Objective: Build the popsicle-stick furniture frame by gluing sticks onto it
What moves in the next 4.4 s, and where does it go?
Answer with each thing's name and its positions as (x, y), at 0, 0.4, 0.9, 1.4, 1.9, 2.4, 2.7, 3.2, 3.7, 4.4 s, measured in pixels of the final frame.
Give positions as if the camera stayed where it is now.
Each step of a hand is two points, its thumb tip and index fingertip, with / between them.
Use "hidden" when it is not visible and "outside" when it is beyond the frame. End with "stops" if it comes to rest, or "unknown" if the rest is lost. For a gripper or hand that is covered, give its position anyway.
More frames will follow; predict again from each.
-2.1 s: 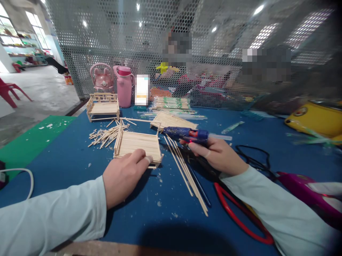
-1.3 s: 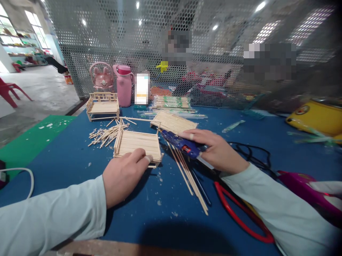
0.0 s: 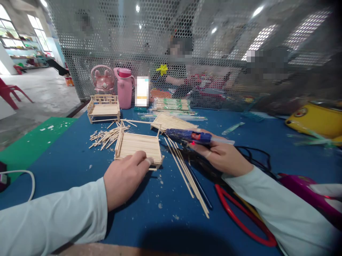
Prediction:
blue hot glue gun: (191, 137) (192, 137) (191, 137) (192, 136) (190, 135) (192, 135) (187, 139) (195, 142) (204, 135) (191, 138)
right hand: (191, 144)/(183, 140) (191, 143)/(183, 142) (190, 143)/(182, 142) (192, 141)/(184, 142) (190, 142)/(183, 142) (191, 142)/(183, 139) (188, 144)/(179, 133) (198, 144)/(184, 136) (203, 141)/(195, 129) (190, 144)/(183, 136)

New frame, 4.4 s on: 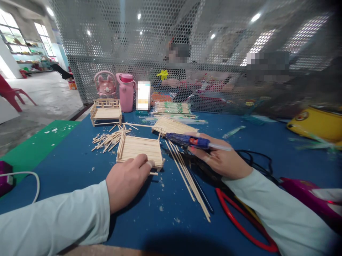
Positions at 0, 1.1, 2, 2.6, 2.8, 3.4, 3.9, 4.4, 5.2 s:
blue hot glue gun: (191, 142) (201, 128) (187, 129) stops
wooden stick furniture frame: (140, 150) (140, 150) (144, 154) (142, 152) (141, 151) (140, 150) (141, 152) (139, 155) (139, 168)
short wooden rail stick: (152, 174) (153, 173) (162, 156) (169, 144) (166, 144) (163, 146) (164, 146) (162, 148) (170, 143)
left hand: (144, 170)/(150, 164) (146, 171)/(151, 165) (172, 134)/(165, 127) (147, 157)/(150, 149) (144, 165)/(152, 156) (145, 168)/(154, 159) (115, 112)/(117, 109) (110, 124)/(122, 136) (147, 150)/(151, 145)
right hand: (191, 147)/(184, 139) (197, 141)/(199, 148) (169, 141)/(181, 152) (164, 143)/(177, 152) (161, 144)/(175, 152) (160, 146)/(171, 154) (159, 148)/(171, 154) (160, 149)/(172, 157) (167, 146)/(174, 152)

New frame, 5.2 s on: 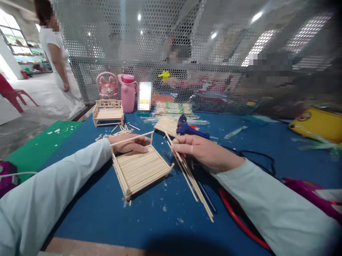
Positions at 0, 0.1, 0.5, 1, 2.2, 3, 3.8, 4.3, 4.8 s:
wooden stick furniture frame: (141, 169) (142, 170) (145, 174) (145, 173) (145, 171) (146, 171) (146, 174) stops
short wooden rail stick: (172, 144) (180, 147) (174, 140) (158, 141) (156, 143) stops
left hand: (149, 151)/(153, 146) (151, 153)/(155, 148) (147, 151)/(145, 152) (143, 150)/(145, 141) (141, 150)/(146, 142) (141, 151)/(145, 144) (146, 153)/(146, 148) (142, 145)/(144, 144) (142, 146)/(144, 144)
right hand: (169, 147)/(176, 153) (173, 144)/(180, 150) (175, 140)/(180, 145) (170, 144)/(170, 151) (164, 146)/(162, 149) (162, 148)/(160, 149) (168, 156)/(169, 158) (173, 151)/(171, 152) (172, 149)/(171, 153)

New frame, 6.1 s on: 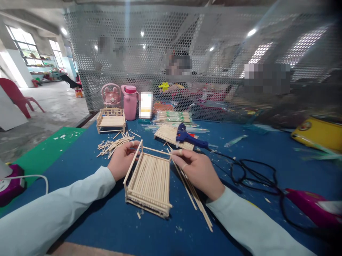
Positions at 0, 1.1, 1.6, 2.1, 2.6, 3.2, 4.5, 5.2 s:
wooden stick furniture frame: (150, 180) (149, 181) (149, 180) (148, 180) (149, 181) (149, 180) (147, 160) (148, 161)
short wooden rail stick: (157, 151) (156, 151) (157, 150) (156, 150) (157, 151) (157, 150) (168, 155) (169, 156)
left hand: (137, 156)/(142, 145) (141, 154)/(145, 150) (141, 156)/(146, 154) (141, 156)/(144, 155) (142, 155)/(145, 156) (135, 146)/(132, 141) (135, 154)/(134, 143) (127, 149)/(124, 142)
right hand: (172, 155)/(169, 156) (175, 156)/(172, 154) (172, 155)/(168, 157) (173, 158)/(171, 155) (173, 156)/(170, 157) (183, 164)/(175, 154) (169, 179)/(174, 165) (219, 161)/(219, 162)

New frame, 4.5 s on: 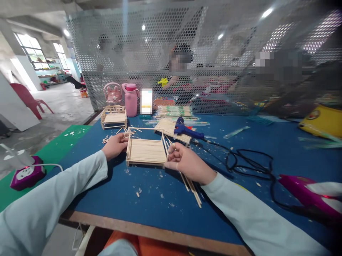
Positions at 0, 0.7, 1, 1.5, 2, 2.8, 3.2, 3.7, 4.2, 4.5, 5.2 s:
wooden stick furniture frame: (146, 151) (147, 151) (147, 151) (147, 151) (147, 151) (155, 150) (152, 148) (153, 148) (153, 148) (151, 149) (149, 150)
red and yellow handled scissors: hidden (218, 184) (218, 184) (218, 184) (218, 184) (215, 180) (227, 188) (194, 173) (212, 163) (222, 163) (205, 167)
short wooden rail stick: (165, 146) (166, 147) (166, 147) (166, 147) (166, 147) (171, 138) (167, 137) (168, 135) (168, 136) (167, 139) (165, 140)
flat wooden stick panel: (171, 129) (171, 129) (171, 129) (178, 127) stops
left hand: (135, 146)/(134, 137) (128, 141)/(125, 136) (129, 142)/(127, 136) (130, 143)/(128, 136) (130, 143)/(126, 135) (137, 148)/(136, 141) (135, 146)/(134, 139) (137, 149)/(136, 139) (138, 148)/(136, 140) (137, 148)/(135, 141) (136, 150)/(134, 142)
right hand: (165, 165)/(170, 154) (210, 149)/(212, 150) (190, 146)/(197, 129) (188, 141)/(195, 119) (210, 162)/(208, 151) (212, 185)/(209, 173) (226, 197)/(219, 181) (194, 178)/(189, 164) (211, 175)/(211, 159) (211, 170)/(223, 156) (209, 173)/(208, 162)

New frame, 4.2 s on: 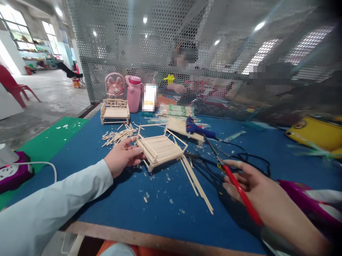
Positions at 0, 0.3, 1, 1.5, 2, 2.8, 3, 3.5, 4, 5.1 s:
red and yellow handled scissors: (227, 169) (238, 170) (215, 172) (217, 191) (217, 191) (217, 191) (217, 191) (217, 191) hidden hidden
short wooden rail stick: (177, 137) (174, 140) (173, 141) (178, 145) (180, 148) (174, 129) (175, 129) (177, 129) (179, 129) (175, 133)
left hand: (146, 149)/(141, 139) (144, 148)/(140, 140) (143, 150)/(139, 140) (145, 147)/(145, 141) (147, 148)/(146, 139) (150, 140)/(147, 139) (154, 141)/(152, 139) (151, 140)/(151, 136) (154, 148)/(154, 142) (142, 133)/(146, 130)
right hand: (223, 181)/(221, 164) (224, 176)/(233, 161) (216, 177)/(215, 165) (209, 156)/(203, 153) (182, 148)/(175, 139) (181, 147)/(179, 145) (178, 148)/(177, 146) (182, 146)/(179, 143) (182, 146)/(180, 145) (178, 154)/(174, 143)

